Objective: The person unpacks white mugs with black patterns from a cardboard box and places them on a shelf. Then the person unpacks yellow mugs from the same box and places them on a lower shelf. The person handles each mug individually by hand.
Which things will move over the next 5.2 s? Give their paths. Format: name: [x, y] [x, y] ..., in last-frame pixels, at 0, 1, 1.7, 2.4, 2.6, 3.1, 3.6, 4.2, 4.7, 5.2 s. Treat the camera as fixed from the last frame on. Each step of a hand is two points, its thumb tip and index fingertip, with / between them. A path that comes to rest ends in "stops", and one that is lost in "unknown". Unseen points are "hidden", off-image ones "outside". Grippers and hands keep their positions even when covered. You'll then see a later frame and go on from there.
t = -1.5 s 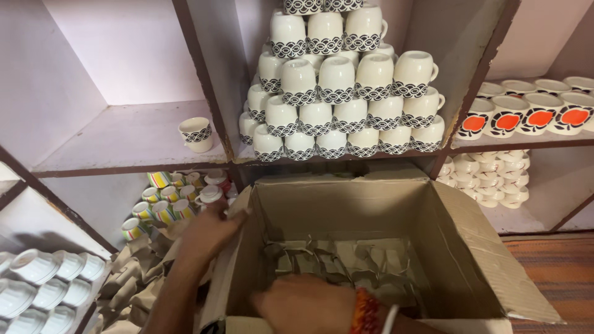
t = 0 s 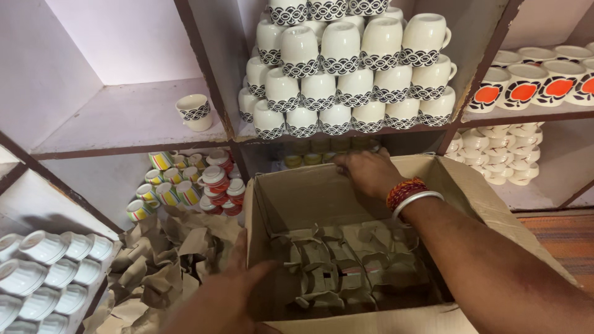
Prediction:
open cardboard box: [357, 246] [404, 253] [523, 260] [510, 257] stops
white printed paper slip: hidden hidden [306, 208] [306, 208] [306, 208] [306, 208] [303, 213] [311, 234] [319, 293] [327, 309]
left hand: [261, 332]/[275, 263] [314, 317]/[293, 316] [547, 300]/[528, 279] [310, 288]/[304, 277] [298, 281]/[294, 282] [310, 269]/[283, 257] [320, 271]/[284, 257] [282, 214]/[292, 224] [298, 198]/[281, 183] [303, 241]/[282, 222]
right hand: [343, 168]/[336, 166] [389, 174]/[381, 169] [423, 180]/[424, 182] [378, 255]/[400, 226] [381, 254]/[396, 225] [336, 215]/[341, 204] [330, 228]/[322, 222] [320, 248]/[315, 233] outside [338, 208]/[337, 201]

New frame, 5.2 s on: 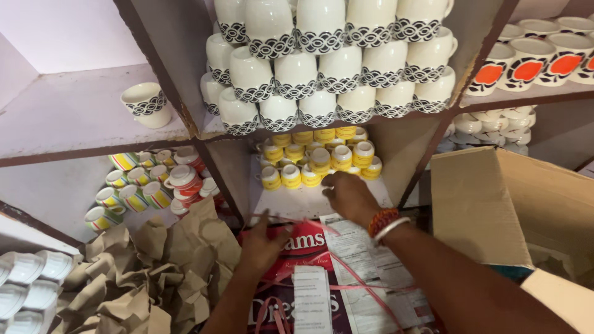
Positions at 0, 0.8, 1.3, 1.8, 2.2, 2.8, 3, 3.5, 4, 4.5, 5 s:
small yellow and white mug: [319, 161] [319, 167] [286, 215] [284, 208] [301, 205] [293, 211] [294, 213] [292, 243] [291, 255] [292, 253] [299, 242]
small yellow and white mug: [342, 158] [342, 158] [342, 158] [342, 158] [342, 158] [342, 158] [342, 158] [342, 158] [346, 163] [326, 167] [308, 204]
left hand: [292, 228]/[269, 209] [304, 266]/[304, 263] [274, 197]/[283, 190] [283, 193]/[282, 195] [308, 200]/[294, 185] [286, 199]/[292, 200] [276, 200]/[293, 197] [281, 236]/[284, 223] [281, 249]/[278, 235] [282, 241]/[276, 233] [281, 198]/[284, 187]
right hand: [325, 192]/[324, 185] [315, 179]/[319, 157] [287, 233]/[280, 194] [299, 196]/[298, 210] [316, 206]/[309, 210] [305, 224]/[295, 230] [308, 228]/[300, 219] [304, 236]/[303, 235] [341, 173]/[346, 149] [323, 176]/[331, 153] [296, 219]/[316, 187]

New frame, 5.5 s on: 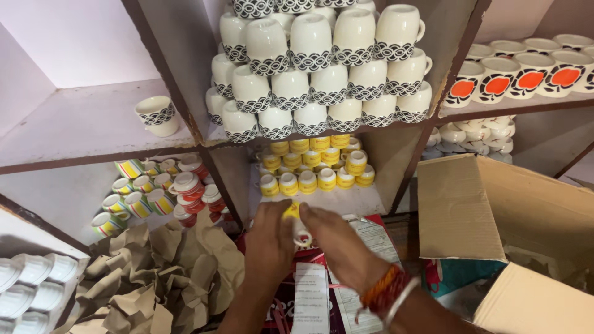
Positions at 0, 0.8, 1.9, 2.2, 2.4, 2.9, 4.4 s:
small yellow and white mug: [293, 212] [289, 231] [283, 243] [295, 249] [288, 247] [286, 238] [302, 237]
small yellow and white mug: [356, 161] [356, 161] [356, 161] [356, 161] [356, 161] [356, 161] [360, 174]
left hand: [289, 214]/[286, 199] [271, 208]/[293, 220] [266, 219]/[291, 245] [318, 254]/[290, 220] [309, 248]/[286, 224] [268, 209]/[284, 214] [304, 258]/[294, 239]
right hand: [306, 208]/[295, 212] [298, 244]/[297, 241] [285, 256]/[293, 256] [312, 222]/[308, 235] [313, 223]/[304, 240] [295, 252]/[297, 244] [359, 183]/[363, 179]

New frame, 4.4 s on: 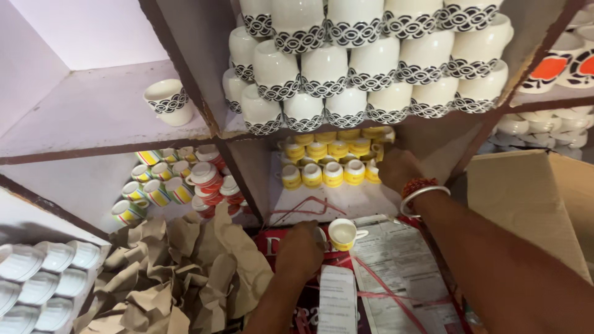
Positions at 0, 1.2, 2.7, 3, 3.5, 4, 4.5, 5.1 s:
small yellow and white mug: [388, 158] [335, 201] [318, 244] [318, 237] [312, 248] [323, 233] [302, 232] [370, 211]
left hand: [324, 243]/[315, 223] [314, 222]/[309, 201] [292, 212]/[313, 213] [321, 233]/[305, 219] [293, 226]/[302, 225] [331, 225]/[311, 200] [276, 209]/[304, 221] [292, 210]/[305, 217]
right hand: [384, 167]/[388, 163] [325, 214]/[327, 184] [329, 229]/[328, 241] [337, 217]/[323, 238] [312, 237]/[306, 255] [330, 202]/[321, 221] [307, 249]/[311, 241] [369, 222]/[374, 223]

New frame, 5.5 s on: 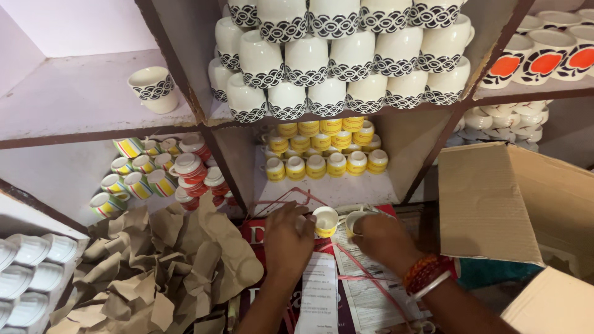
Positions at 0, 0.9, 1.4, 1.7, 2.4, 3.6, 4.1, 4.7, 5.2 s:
small yellow and white mug: [357, 163] [353, 179] [352, 174] [353, 174] [302, 221] [303, 226] [301, 225] [314, 232] [334, 252]
left hand: [311, 221]/[304, 209] [331, 259]/[312, 223] [333, 253]/[313, 217] [332, 232]/[303, 202] [289, 204]/[285, 208] [271, 205]/[304, 215] [297, 211]/[297, 207] [316, 244]/[311, 218] [331, 262]/[333, 240]
right hand: [355, 239]/[357, 233] [355, 191]/[356, 165] [352, 196]/[351, 162] [346, 191]/[350, 179] [307, 222]/[301, 225] [301, 244]/[304, 239] [311, 215]/[305, 231] [326, 245]/[322, 239] [345, 260]/[341, 259]

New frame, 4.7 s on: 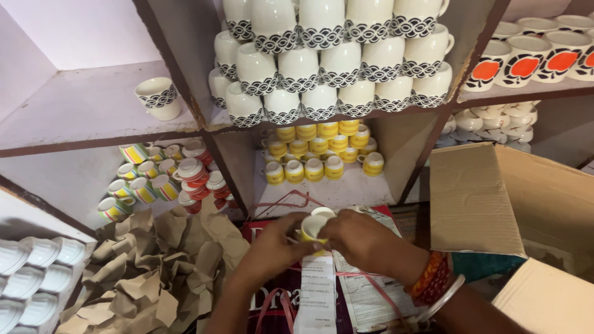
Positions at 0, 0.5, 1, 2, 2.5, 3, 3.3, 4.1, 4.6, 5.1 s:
small yellow and white mug: [316, 232] [335, 253] [339, 259] stops
small yellow and white mug: [334, 167] [334, 167] [334, 167] [343, 186] [323, 193] [317, 220] [342, 232] [318, 220] [320, 212] [293, 208]
left hand: [318, 247]/[314, 222] [333, 266]/[336, 244] [336, 254]/[316, 221] [352, 265]/[317, 225] [320, 217]/[295, 192] [299, 197]/[312, 209] [333, 223]/[320, 200] [310, 211]/[287, 194] [296, 200]/[292, 192] [296, 218]/[280, 188]
right hand: [328, 248]/[325, 242] [347, 264]/[343, 262] [339, 193]/[341, 179] [347, 206]/[351, 170] [329, 194]/[338, 182] [311, 237]/[307, 235] [342, 205]/[334, 219] [319, 190]/[314, 207] [319, 202]/[315, 206] [316, 204]/[308, 200]

